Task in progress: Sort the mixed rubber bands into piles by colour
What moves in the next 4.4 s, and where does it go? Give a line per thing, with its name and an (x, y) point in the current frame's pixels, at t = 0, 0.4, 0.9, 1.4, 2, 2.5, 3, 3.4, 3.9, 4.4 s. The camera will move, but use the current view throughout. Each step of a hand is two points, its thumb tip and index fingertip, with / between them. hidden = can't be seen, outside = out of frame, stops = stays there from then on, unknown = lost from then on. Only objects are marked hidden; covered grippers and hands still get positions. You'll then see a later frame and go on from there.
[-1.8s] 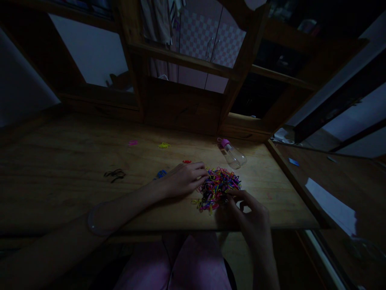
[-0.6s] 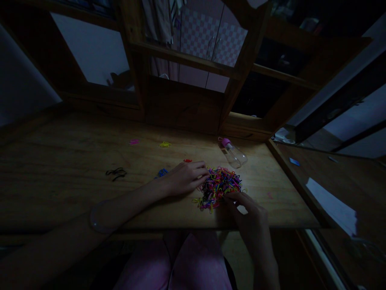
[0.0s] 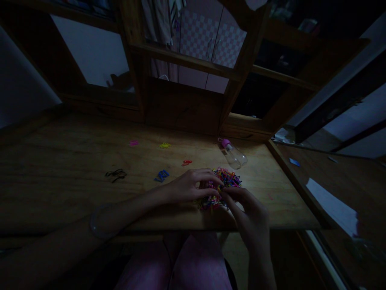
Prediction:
yellow rubber band: hidden (216, 189) (217, 190) (195, 165) (176, 153) (165, 146) stops
brown rubber band: hidden hidden (219, 190) (231, 187) (217, 174) (115, 171) (127, 165) stops
left hand: (218, 195)/(224, 187) (216, 190)/(214, 187) (215, 191)/(216, 187) (195, 165)/(195, 168) (169, 145)/(177, 144) (191, 165)/(192, 172) (188, 164)/(190, 168) (190, 168)/(190, 173) (186, 166)/(188, 172) (186, 168)/(187, 173)
right hand: (225, 195)/(225, 191) (221, 193)/(220, 190) (224, 194)/(224, 191) (234, 191)/(234, 188) (223, 180)/(219, 176) (99, 157)/(107, 160) (109, 143)/(115, 136) (228, 167)/(224, 162) (212, 185)/(202, 182) (211, 184)/(208, 186)

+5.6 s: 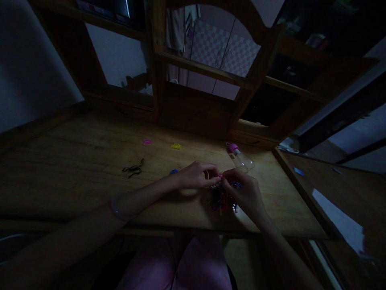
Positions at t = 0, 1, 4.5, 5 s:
pink rubber band: (221, 176) (234, 176) hidden hidden
right hand: (223, 179)/(223, 178) (234, 176)/(233, 177) unknown

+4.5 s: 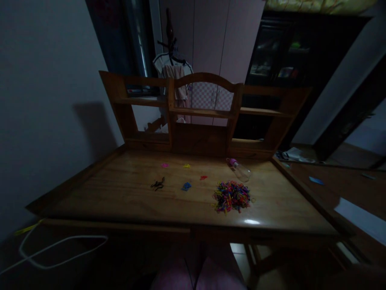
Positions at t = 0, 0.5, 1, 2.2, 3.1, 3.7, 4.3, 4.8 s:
pink rubber band: hidden hidden hidden hidden hidden (225, 170) (203, 155) (165, 162)

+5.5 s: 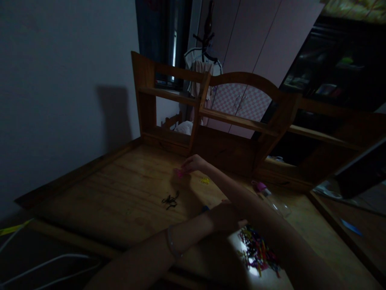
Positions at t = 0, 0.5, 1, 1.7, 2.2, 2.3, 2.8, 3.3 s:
left hand: (248, 222)/(256, 210) (250, 223)/(250, 221) (249, 218)/(248, 216) (258, 213)/(262, 216) (261, 225)/(261, 225) (261, 224)/(260, 224) (267, 220)/(265, 211) (271, 222)/(264, 218)
right hand: (182, 171)/(182, 168) (202, 171)/(200, 169) (258, 168)/(253, 168) (293, 194)/(288, 189) stops

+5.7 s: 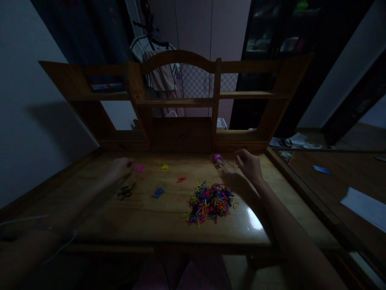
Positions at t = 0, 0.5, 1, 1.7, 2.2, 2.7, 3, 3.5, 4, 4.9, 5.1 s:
pink rubber band: hidden hidden hidden (222, 188) (220, 186) (209, 181) (161, 183) (173, 170) (176, 172) (137, 166) (138, 168)
left hand: (137, 164)/(137, 163) (206, 193)/(201, 194) (229, 199)/(232, 197) (223, 188)/(229, 186) (220, 188)/(226, 185) (210, 181)/(212, 179) (160, 182)/(165, 182) (169, 174)/(179, 170) (176, 176)/(179, 178) (141, 165)/(140, 165) (140, 165)/(140, 164)
right hand: (238, 156)/(235, 155) (237, 156)/(235, 155) (238, 156)/(236, 155) (238, 156)/(236, 155) (238, 156)/(236, 155) (242, 156)/(239, 156) (243, 156)/(241, 157) (243, 156)/(242, 157) (243, 156)/(242, 158) (242, 157)/(242, 159) (244, 154)/(244, 155)

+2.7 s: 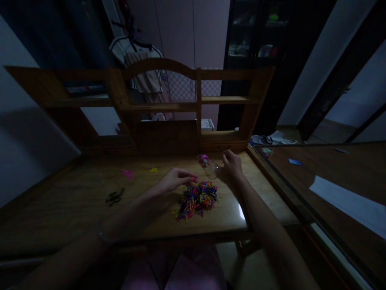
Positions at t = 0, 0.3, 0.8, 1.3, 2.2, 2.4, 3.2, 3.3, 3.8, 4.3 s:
pink rubber band: (194, 180) (149, 186) (160, 173) (164, 175) (124, 172) stops
red rubber band: hidden hidden hidden hidden hidden hidden hidden hidden (205, 190) (189, 179)
left hand: (195, 180)/(197, 178) (148, 185)/(153, 185) (157, 177)/(167, 173) (164, 178)/(167, 180) (129, 170)/(127, 171) (127, 170)/(127, 170) (158, 209)/(164, 218) (157, 209)/(163, 220) (158, 209)/(162, 222) (159, 209)/(163, 223)
right hand: (224, 155)/(222, 156) (225, 155)/(224, 156) (226, 155)/(225, 156) (225, 156)/(225, 157) (225, 156)/(225, 158) (225, 153)/(226, 155) (206, 202)/(202, 201) (206, 202)/(203, 201) (207, 192)/(208, 192) (192, 177)/(193, 179)

